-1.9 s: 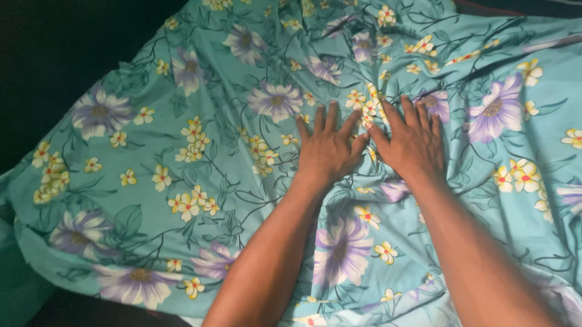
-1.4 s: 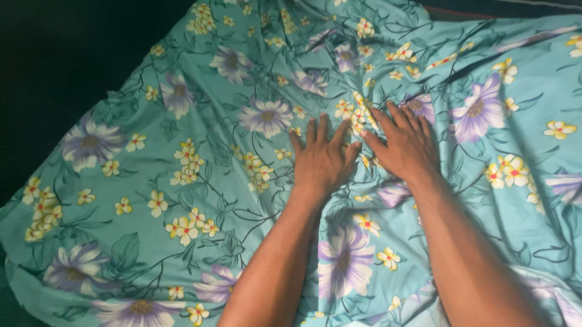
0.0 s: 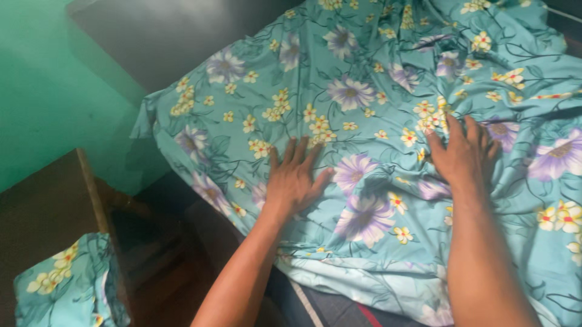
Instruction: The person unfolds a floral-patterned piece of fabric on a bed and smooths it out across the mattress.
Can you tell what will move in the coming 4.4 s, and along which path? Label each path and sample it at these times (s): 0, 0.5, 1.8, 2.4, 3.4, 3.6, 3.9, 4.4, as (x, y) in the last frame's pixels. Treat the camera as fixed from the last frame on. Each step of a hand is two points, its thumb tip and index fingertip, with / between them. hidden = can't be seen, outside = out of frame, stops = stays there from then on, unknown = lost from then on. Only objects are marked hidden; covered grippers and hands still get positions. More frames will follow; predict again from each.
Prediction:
large teal floral bedsheet: (400, 145) (381, 138) (380, 151) (385, 163) (364, 171) (369, 174) (353, 182) (359, 180)
left hand: (332, 168)/(319, 139) (333, 167)/(318, 139) (329, 170)/(314, 144) (328, 168)/(317, 147) (302, 192)/(299, 186) (301, 188)/(297, 185) (292, 211)/(289, 184) (232, 203)/(247, 199)
right hand: (429, 135)/(450, 116) (417, 154)/(431, 136) (393, 219)/(410, 195) (406, 219)/(416, 217) (380, 269)/(385, 261) (375, 277)/(385, 266) (326, 322)/(348, 288) (331, 320)/(329, 287)

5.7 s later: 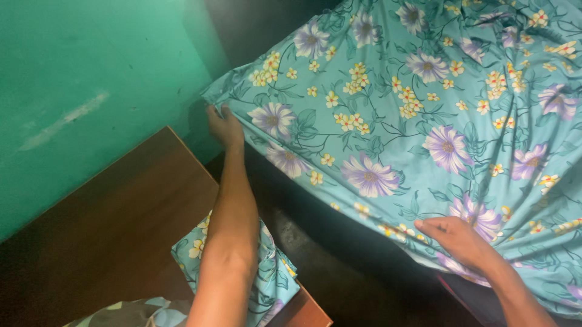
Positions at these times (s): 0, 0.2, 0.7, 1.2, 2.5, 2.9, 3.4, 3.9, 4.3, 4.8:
large teal floral bedsheet: (427, 127) (426, 128) (428, 127) (421, 132) (423, 132) (436, 135) (444, 148) (470, 152) (491, 160) (510, 155)
left hand: (233, 110)/(225, 111) (245, 128)/(240, 129) (244, 100)/(234, 100) (225, 115)/(209, 112) (261, 85)/(251, 90) (334, 144)/(332, 129) (352, 200)/(352, 189) (436, 172)/(425, 165) (434, 166)/(423, 162) (441, 169)/(423, 163)
right hand: (417, 224)/(435, 238) (417, 225)/(426, 239) (415, 227)/(427, 242) (417, 225)/(428, 241) (414, 224)/(431, 243) (416, 225)/(425, 238) (405, 273)/(406, 258) (537, 239)/(546, 233) (553, 241)/(558, 250) (548, 234)/(532, 222)

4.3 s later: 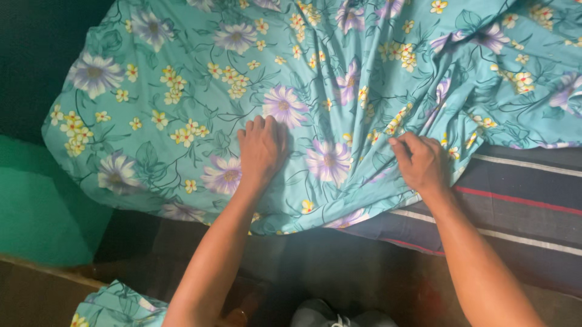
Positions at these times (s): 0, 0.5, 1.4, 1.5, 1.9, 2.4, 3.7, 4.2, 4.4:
large teal floral bedsheet: (318, 100) (330, 87) (336, 83) (338, 86) (338, 90) (337, 90) (368, 126) (378, 129) (380, 131)
left hand: (282, 130)/(273, 130) (288, 129)/(272, 132) (284, 126)/(272, 129) (285, 126)/(273, 128) (284, 127)/(273, 131) (282, 130)/(273, 134) (339, 160)/(312, 137) (340, 162)/(313, 139) (343, 164)/(316, 140)
right hand: (391, 142)/(400, 145) (389, 137)/(378, 131) (388, 145)/(393, 141) (386, 151)/(394, 145) (401, 152)/(425, 151) (398, 138)/(400, 132) (424, 237)/(428, 229) (437, 274)/(425, 244) (467, 243)/(458, 209)

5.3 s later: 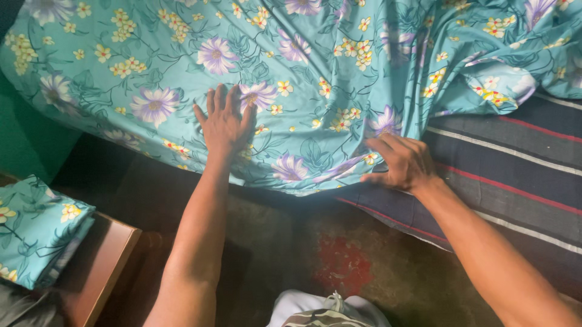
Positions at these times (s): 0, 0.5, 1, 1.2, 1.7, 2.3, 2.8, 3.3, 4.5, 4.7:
large teal floral bedsheet: (300, 73) (306, 63) (318, 54) (318, 51) (326, 53) (327, 51) (326, 52) (333, 49) (370, 43) (366, 41)
left hand: (251, 107)/(233, 87) (250, 106)/(234, 87) (248, 105)/(233, 86) (249, 106)/(234, 88) (251, 105)/(235, 87) (336, 5)/(315, 24) outside (398, 11)/(386, 3) (408, 60)/(402, 45) (405, 58)/(399, 43)
right hand: (359, 176)/(370, 144) (366, 156)/(356, 145) (349, 170)/(357, 149) (349, 159)/(357, 151) (359, 130)/(352, 136) (354, 137)/(353, 134) (358, 144)/(352, 136) (355, 140)/(350, 131) (404, 156)/(393, 152) (404, 155)/(392, 153)

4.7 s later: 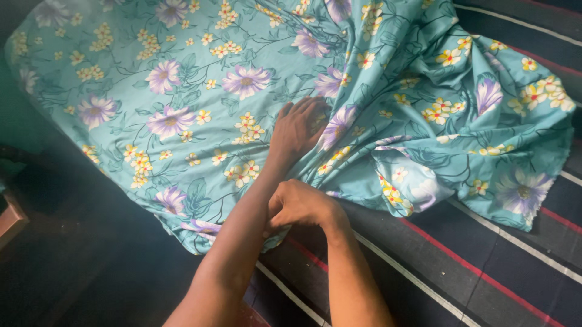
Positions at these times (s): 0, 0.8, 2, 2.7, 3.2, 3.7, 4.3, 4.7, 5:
large teal floral bedsheet: (268, 100) (257, 109) (268, 116) (270, 116) (261, 122) (258, 130) (247, 147) (245, 148) (242, 157)
left hand: (327, 124)/(325, 107) (326, 122)/(324, 108) (331, 175)/(322, 141) (360, 179)/(366, 158) (243, 181)/(233, 154) (225, 187)/(218, 168) (217, 178)/(213, 166) (222, 180)/(216, 168) (227, 179)/(221, 166)
right hand: (271, 230)/(268, 222) (336, 195)/(342, 167) (365, 166)/(371, 166) (364, 175)/(372, 153) (332, 192)/(341, 163) (336, 181)/(341, 174) (312, 193)/(334, 199) (318, 266)/(315, 254) (271, 313)/(289, 300)

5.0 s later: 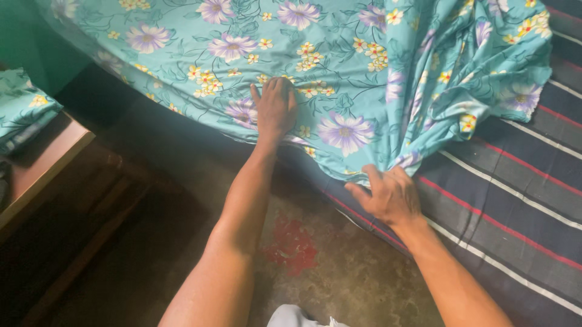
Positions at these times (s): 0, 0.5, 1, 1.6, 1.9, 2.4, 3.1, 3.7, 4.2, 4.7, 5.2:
large teal floral bedsheet: (323, 59) (317, 71) (315, 79) (310, 81) (312, 75) (320, 63) (341, 50) (338, 40) (343, 36) (345, 55) (374, 52)
left hand: (292, 93)/(286, 81) (300, 122)/(301, 96) (322, 139)/(310, 107) (324, 129)/(308, 103) (332, 124)/(310, 99) (332, 121)/(314, 94) (332, 120)/(318, 98) (331, 119)/(315, 98) (451, 96)/(435, 79) (510, 108)/(506, 100) (504, 73)/(502, 50)
right hand: (352, 183)/(366, 171) (362, 199)/(352, 186) (349, 216)/(346, 200) (412, 169)/(419, 154) (441, 157)/(436, 143) (446, 153)/(446, 142) (447, 158)/(458, 137) (453, 152)/(454, 141) (470, 147)/(482, 133) (515, 158)/(504, 141) (526, 159)/(492, 145)

